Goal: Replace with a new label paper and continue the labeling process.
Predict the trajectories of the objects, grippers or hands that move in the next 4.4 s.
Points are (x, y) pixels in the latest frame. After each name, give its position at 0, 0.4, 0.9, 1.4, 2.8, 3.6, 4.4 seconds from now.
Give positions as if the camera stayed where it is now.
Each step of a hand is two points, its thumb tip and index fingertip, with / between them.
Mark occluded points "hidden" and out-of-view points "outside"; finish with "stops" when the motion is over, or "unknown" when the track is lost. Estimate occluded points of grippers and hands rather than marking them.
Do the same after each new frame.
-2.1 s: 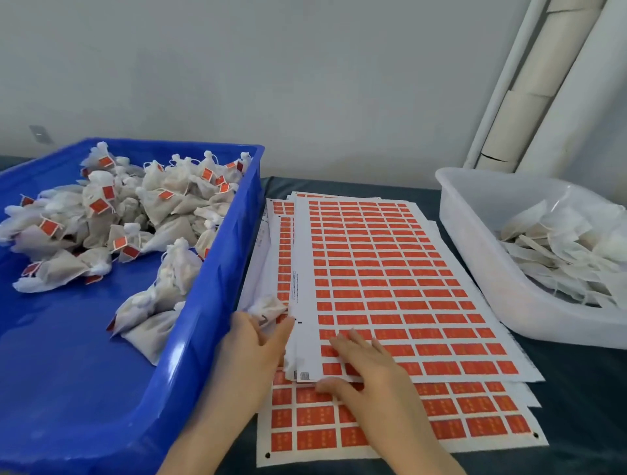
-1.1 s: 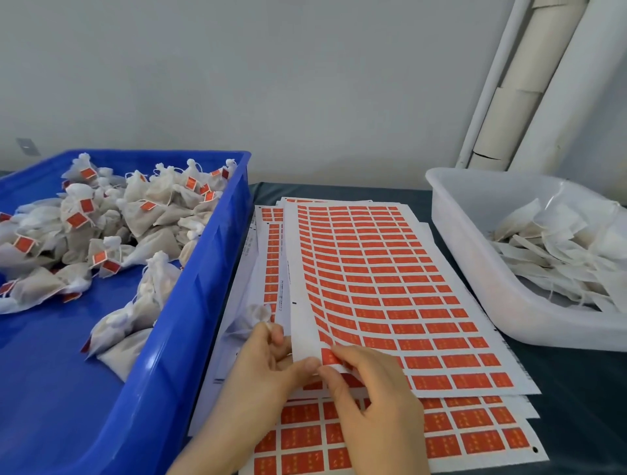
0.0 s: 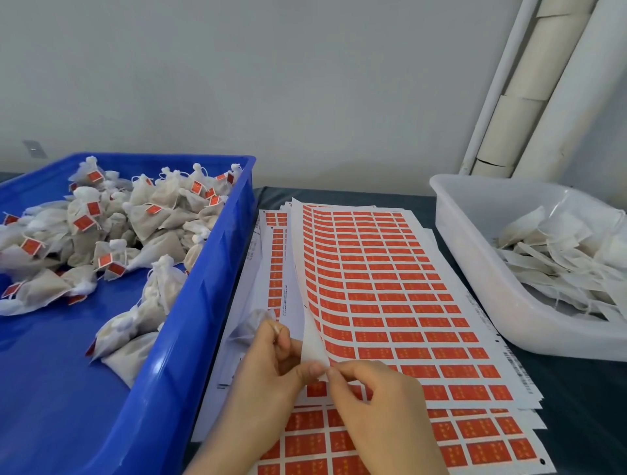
sheet of red labels: (382, 294) (383, 296) (380, 298) (380, 299) (355, 303) stops
white drawstring tea bag: (250, 327) (250, 328) (250, 327) (251, 328) (233, 339) (246, 339) (259, 331)
left hand: (319, 357)/(293, 351) (319, 358)/(293, 352) (319, 357)/(297, 351) (321, 358)/(298, 355) (317, 356)/(277, 349) (317, 377)/(292, 371) (238, 314)/(253, 331)
right hand: (318, 362)/(316, 353) (330, 355)/(331, 365) (330, 353)/(329, 376) (325, 361)/(333, 373) (331, 378)/(322, 362) (339, 369)/(326, 363) (334, 360)/(331, 361)

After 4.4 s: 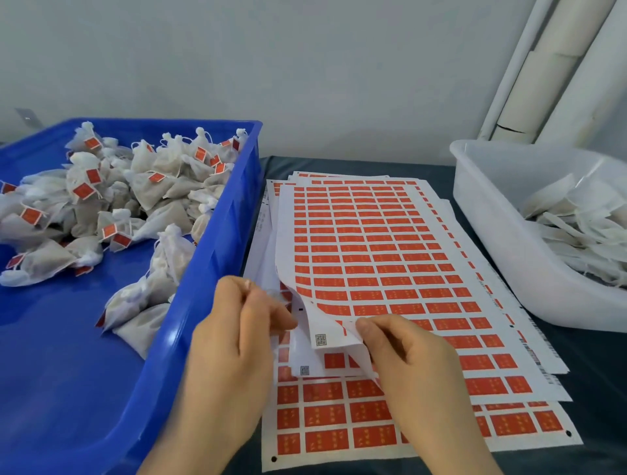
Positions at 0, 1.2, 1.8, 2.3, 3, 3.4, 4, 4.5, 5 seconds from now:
sheet of red labels: (377, 274) (379, 277) (372, 255) stops
white drawstring tea bag: (278, 302) (331, 296) (345, 288) (354, 279) (356, 289) (356, 289) (356, 282) stops
small red sticker label: (357, 329) (350, 372) (435, 216) (395, 211) (376, 227) (373, 231) (382, 222) stops
left hand: (255, 283)/(271, 301) (302, 292)/(318, 302) (371, 216)/(382, 212) (369, 206)/(382, 205) (370, 213)/(387, 216) (370, 210)/(389, 217) (367, 218)/(377, 215) (376, 220)/(380, 218) (378, 222)/(383, 215)
right hand: (358, 331)/(353, 333) (356, 336)/(357, 346) (444, 226)/(432, 229) (407, 211)/(393, 200) (378, 227)/(385, 200) (374, 224)/(389, 199) (399, 220)/(395, 213) (394, 220)/(391, 207) (390, 223)/(384, 216)

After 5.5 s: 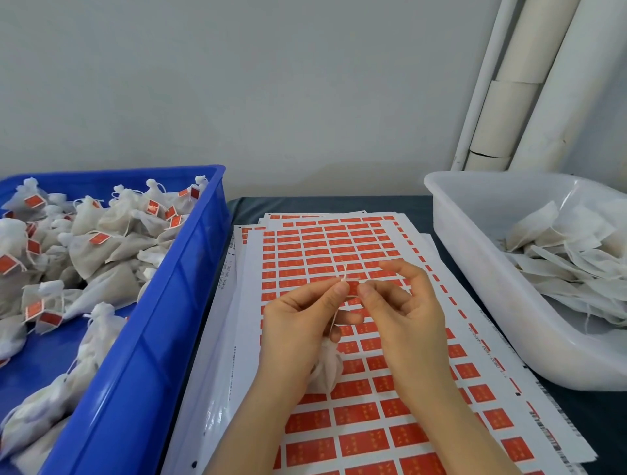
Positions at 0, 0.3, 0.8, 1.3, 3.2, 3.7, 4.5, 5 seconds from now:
sheet of red labels: (345, 321) (345, 321) (345, 321) (345, 321) (345, 321) (354, 329) (362, 323) (360, 317)
white drawstring tea bag: (327, 367) (327, 370) (328, 371) (343, 377) outside (6, 371) stops
small red sticker label: (353, 288) (353, 287) (350, 291) (342, 304) hidden hidden hidden hidden
left hand: (345, 287)/(351, 272) (349, 286)/(355, 275) (346, 285)/(351, 279) (334, 308)/(339, 309) (152, 315)/(100, 294) (333, 435)/(273, 361) (301, 374)/(288, 341) (306, 388)/(294, 350)
right hand: (361, 285)/(378, 262) (354, 287)/(353, 283) (359, 290)/(353, 287) (342, 302)/(336, 306) (352, 306)/(335, 310) (481, 259)/(466, 262) (578, 309)/(597, 332) (574, 250)/(574, 267)

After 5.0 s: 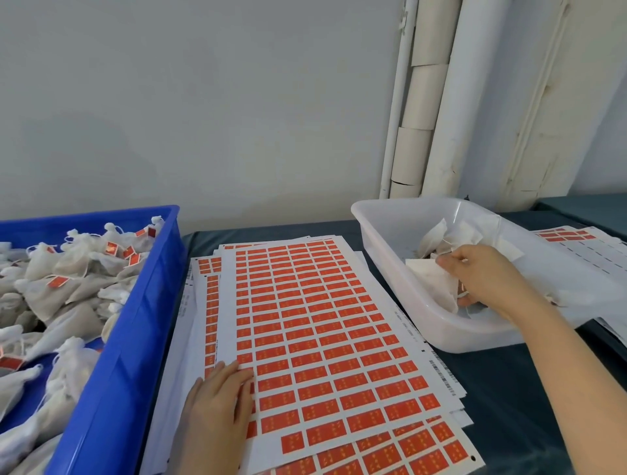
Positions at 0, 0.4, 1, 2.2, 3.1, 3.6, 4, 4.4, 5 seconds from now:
white drawstring tea bag: (436, 281) (428, 226) (283, 326) (275, 345) (271, 342) (273, 344) (274, 336) (263, 324) (267, 322)
left hand: (262, 385)/(250, 357) (265, 362)/(258, 344) (287, 312)/(279, 318) (284, 305)/(282, 303) (269, 303)/(267, 296) (280, 307)/(283, 307) (291, 316)/(275, 304) (266, 320)/(267, 323) (252, 301)/(263, 321)
right hand: (438, 254)/(439, 266) (446, 186)/(442, 192) (297, 295)/(295, 297) (294, 308)/(293, 310) (345, 279)/(342, 266) (280, 320)/(280, 320) (295, 306)/(297, 312) (277, 326)/(276, 324) (268, 338)/(265, 339)

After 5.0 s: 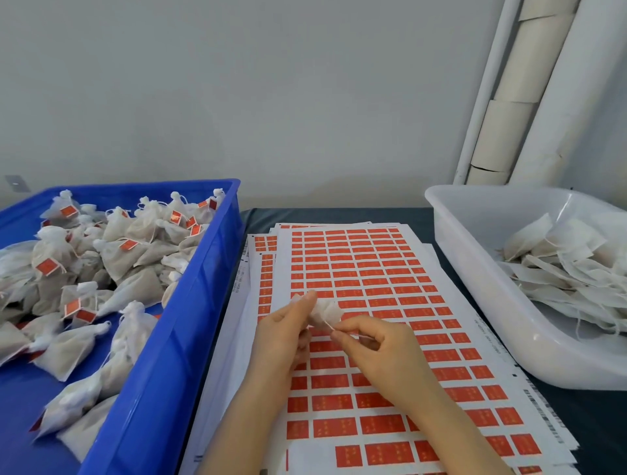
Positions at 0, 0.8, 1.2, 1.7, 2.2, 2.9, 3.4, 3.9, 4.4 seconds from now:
white drawstring tea bag: (325, 313) (308, 309) (328, 314) (336, 324) (325, 315) (343, 337) (351, 342) (337, 332) (332, 342)
left hand: (310, 288)/(320, 312) (301, 293)/(323, 302) (340, 324)/(331, 295) (326, 316)/(316, 298) (310, 303)/(315, 301) (339, 310)/(354, 310) (354, 321)/(360, 316) (323, 304)/(337, 308) (326, 296)/(339, 304)
right hand: (325, 332)/(323, 334) (329, 335)/(324, 331) (334, 345)/(330, 347) (338, 335)/(336, 339) (332, 332)/(331, 327) (351, 315)/(345, 311) (349, 314)/(346, 312) (336, 325)/(337, 313) (341, 341)/(336, 333)

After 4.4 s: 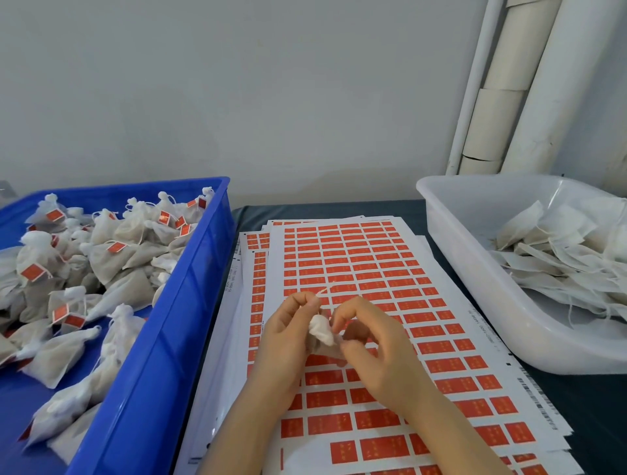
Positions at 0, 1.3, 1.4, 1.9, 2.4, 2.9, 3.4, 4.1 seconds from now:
white drawstring tea bag: (324, 338) (344, 344) (345, 346) (347, 351) (347, 358) (351, 374) (325, 343) (327, 333)
left hand: (318, 292)/(331, 299) (373, 348)/(363, 302) (374, 347)/(361, 300) (374, 352)/(360, 309) (372, 342)/(366, 313) (363, 326)/(373, 342) (319, 313)/(332, 316) (345, 315)/(349, 310)
right hand: (333, 337)/(327, 329) (378, 296)/(379, 299) (381, 294)/(383, 296) (398, 288)/(395, 287) (395, 279)/(389, 282) (382, 282)/(369, 282) (373, 286)/(357, 292) (364, 295)/(348, 289)

